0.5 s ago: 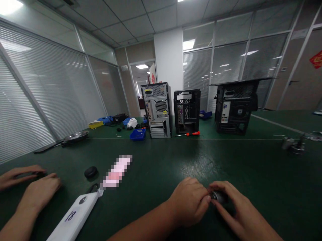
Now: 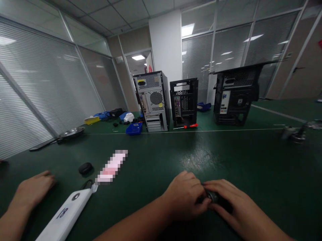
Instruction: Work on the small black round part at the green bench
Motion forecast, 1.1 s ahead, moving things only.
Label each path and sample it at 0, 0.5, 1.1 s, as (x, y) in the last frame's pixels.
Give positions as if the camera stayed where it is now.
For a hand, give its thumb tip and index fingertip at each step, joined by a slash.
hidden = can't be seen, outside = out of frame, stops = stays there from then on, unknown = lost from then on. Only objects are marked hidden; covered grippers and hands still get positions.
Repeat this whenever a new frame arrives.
small black round part: (211, 196) (225, 187) (225, 205)
left hand: (208, 203)/(202, 198) (206, 198)/(197, 197) (213, 211)/(204, 205)
right hand: (210, 203)/(203, 188) (221, 191)/(212, 180) (213, 207)/(211, 200)

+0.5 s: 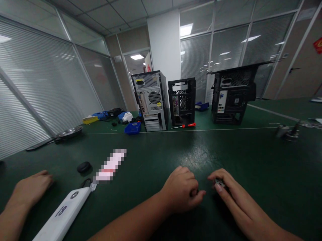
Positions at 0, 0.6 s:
small black round part: (220, 183) (219, 201)
left hand: (202, 194)/(193, 194) (208, 207)/(200, 201)
right hand: (215, 188)/(207, 177) (208, 203)/(206, 196)

